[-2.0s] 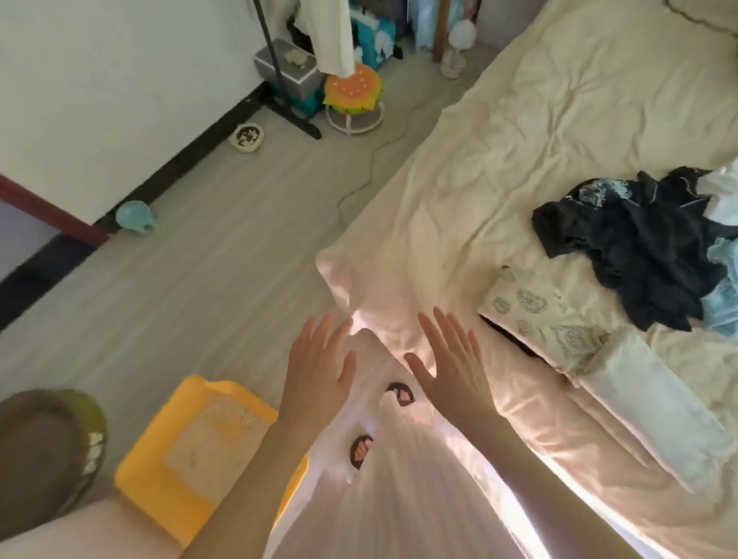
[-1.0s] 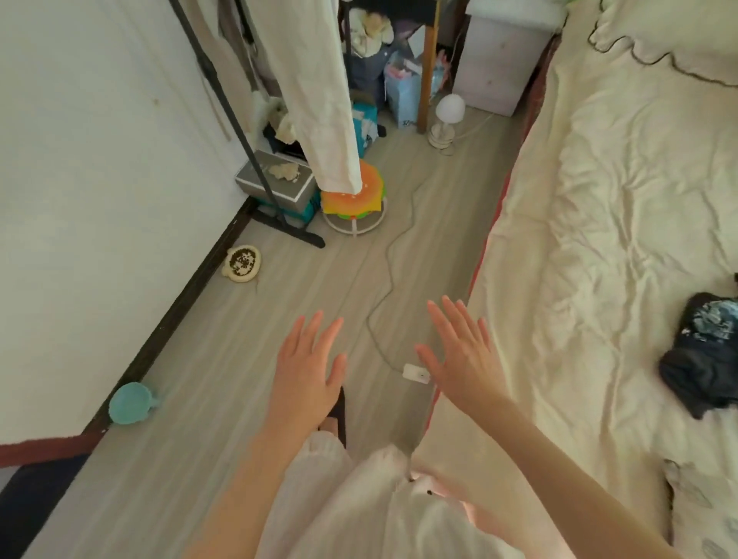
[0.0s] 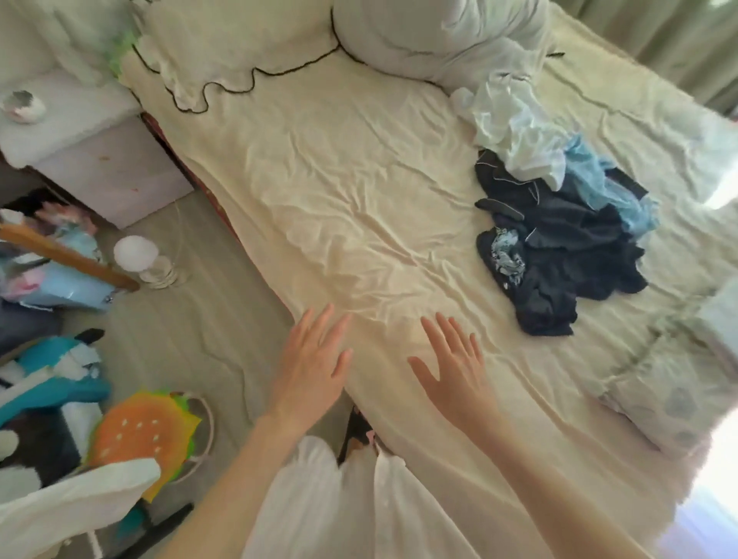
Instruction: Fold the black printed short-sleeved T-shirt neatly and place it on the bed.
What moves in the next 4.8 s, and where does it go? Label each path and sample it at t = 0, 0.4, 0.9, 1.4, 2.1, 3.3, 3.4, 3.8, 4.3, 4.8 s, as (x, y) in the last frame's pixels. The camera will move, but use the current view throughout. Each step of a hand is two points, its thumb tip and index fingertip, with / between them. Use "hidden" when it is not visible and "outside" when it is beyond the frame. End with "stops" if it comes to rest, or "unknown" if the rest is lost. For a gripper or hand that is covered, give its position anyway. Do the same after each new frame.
black printed short-sleeved T-shirt: (540, 279) (540, 279) (540, 279) (519, 263) (480, 316) (588, 146) (595, 117) (565, 88) (557, 116) (620, 143)
left hand: (348, 345)/(348, 308) (401, 274)/(411, 254) (406, 281)/(421, 267) (441, 272)/(440, 269) (412, 340)/(413, 344) (531, 35)/(531, 54) (539, 1)/(541, 22) outside outside (666, 28)/(681, 23)
right hand: (411, 357)/(423, 315) (477, 295)/(495, 279) (509, 284)/(536, 277) (479, 297)/(480, 297) (448, 394)/(453, 390) outside outside (695, 47)/(716, 38) (699, 48)/(694, 36) outside

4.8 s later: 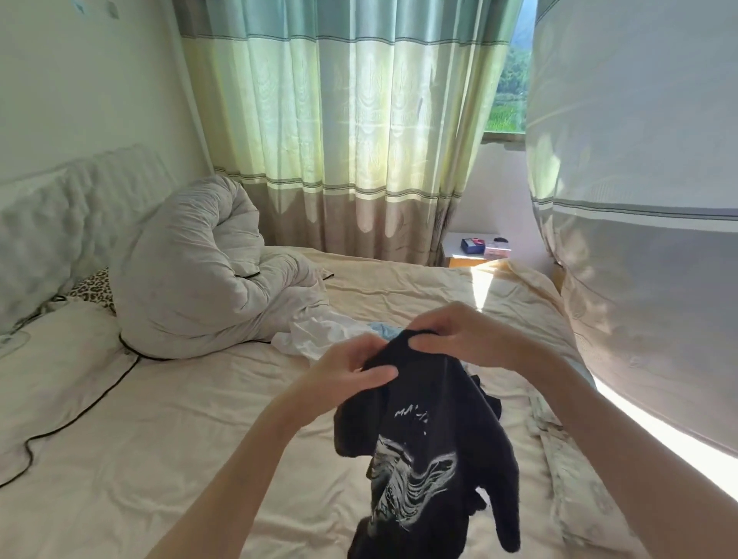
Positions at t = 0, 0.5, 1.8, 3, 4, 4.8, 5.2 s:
black printed short-sleeved T-shirt: (424, 444) (389, 455) (403, 396) (364, 397) (390, 406) (395, 488) outside
left hand: (395, 371)/(400, 360) (347, 365)/(328, 359) (336, 363)/(327, 369) (330, 274)/(321, 266) (329, 304)/(304, 312) (259, 403)/(264, 415) (84, 532)/outside
right hand: (403, 338)/(395, 348) (457, 388)/(491, 390) (502, 275)/(488, 267) (479, 333)/(470, 325) (492, 288)/(508, 296) (494, 348)/(502, 360) (524, 436)/(557, 468)

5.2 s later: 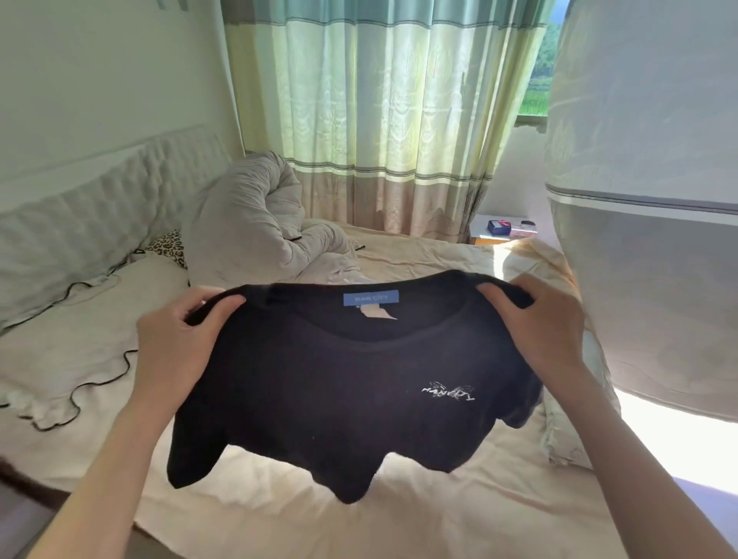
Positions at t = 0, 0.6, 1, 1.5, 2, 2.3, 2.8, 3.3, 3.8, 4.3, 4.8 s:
black printed short-sleeved T-shirt: (355, 392) (268, 434) (283, 400) (294, 420) (299, 430) (293, 408) (287, 403) (276, 406) (260, 401) (273, 411) (286, 420)
left hand: (241, 295)/(241, 297) (178, 314)/(174, 319) (218, 325)/(218, 326) (255, 338)/(248, 343) (263, 357)/(253, 359) (210, 370)/(215, 371) (187, 398)/(188, 401) (185, 385)/(186, 386) (179, 377)/(171, 380) (176, 390)/(174, 392) (225, 408)/(227, 396)
right hand: (481, 279)/(502, 302) (355, 288)/(373, 304) (336, 306)/(338, 310) (338, 334)/(342, 336) (341, 351)/(346, 349) (293, 376)/(299, 366) (253, 418)/(261, 404) (207, 437)/(208, 415) (185, 418)/(182, 409) (177, 452)/(178, 433) (264, 425)/(265, 410)

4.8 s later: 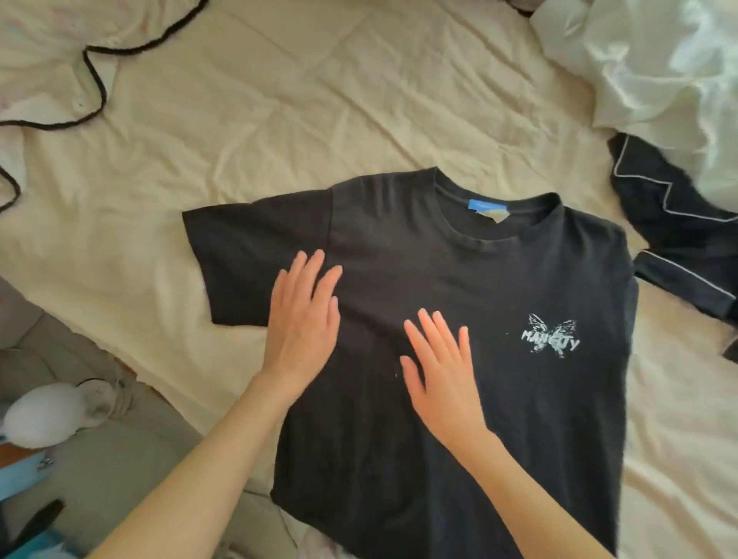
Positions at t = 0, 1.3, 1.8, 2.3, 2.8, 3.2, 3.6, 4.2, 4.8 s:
black printed short-sleeved T-shirt: (455, 375) (508, 401) (537, 396) (594, 409) (603, 411) (587, 403) (550, 388) (538, 384) (488, 388)
left hand: (329, 300)/(333, 269) (524, 359)/(518, 333) (644, 321)/(631, 318) (655, 343)/(668, 365) (703, 315)/(698, 320) outside (707, 291)/(708, 280) (696, 281)/(694, 254) (544, 502)/(551, 464)
right hand: (405, 359)/(409, 324) (679, 369)/(663, 365) (703, 382)/(669, 382) (737, 409)/outside (722, 422)/outside (721, 399)/(722, 394) (692, 396)/(684, 398) (685, 407)/(665, 411) (620, 516)/(611, 531)

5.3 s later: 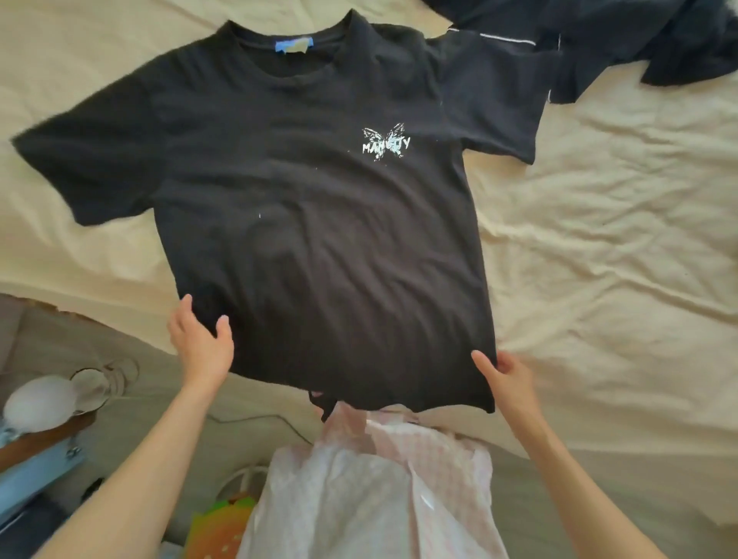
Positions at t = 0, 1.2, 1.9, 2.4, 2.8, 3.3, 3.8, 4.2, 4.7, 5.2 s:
black printed short-sleeved T-shirt: (323, 225) (303, 232) (288, 195) (247, 189) (268, 188) (311, 201) (308, 195) (312, 200) (312, 200) (327, 195)
left hand: (220, 318)/(189, 296) (166, 346)/(170, 330) (28, 121)/(12, 124) (21, 113)/(20, 117) (145, 43)/(147, 41) (175, 195)/(179, 201) (182, 228)/(181, 236) (195, 230)/(207, 208) (318, 210)/(320, 176) (305, 150)/(307, 139)
right hand: (474, 353)/(474, 363) (335, 297)/(353, 259) (121, 232)/(98, 194) (99, 221)/(85, 212) (158, 180)/(135, 169) (225, 154)/(239, 150) (184, 150)/(176, 111) (229, 227)/(230, 198) (474, 159)/(483, 166) (478, 97)/(475, 98)

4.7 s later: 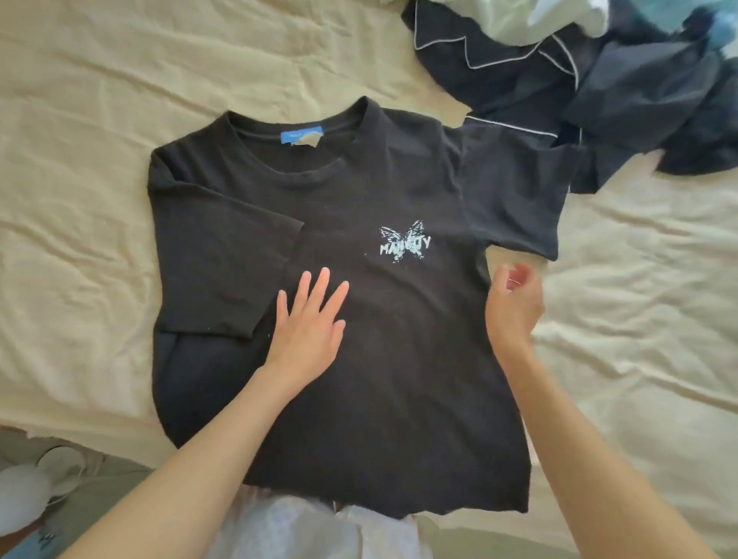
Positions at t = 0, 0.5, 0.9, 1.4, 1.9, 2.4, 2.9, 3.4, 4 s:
black printed short-sleeved T-shirt: (334, 311) (355, 312) (345, 323) (343, 308) (346, 301) (342, 306) (342, 306) (338, 311) (343, 341)
left hand: (339, 316)/(339, 276) (325, 257)/(326, 239) (338, 174)/(339, 170) (445, 115)/(444, 129) (459, 118)/(446, 130) (416, 180)/(432, 149) (339, 316)/(341, 276) (189, 406)/(183, 395) (238, 543)/(235, 533)
right hand: (508, 266)/(514, 266) (514, 207)/(510, 206) (439, 305)/(431, 289) (473, 258)/(473, 263) (477, 255)/(474, 257) (439, 236)/(449, 208) (391, 331)/(397, 295) (414, 424)/(420, 386) (507, 461)/(521, 460)

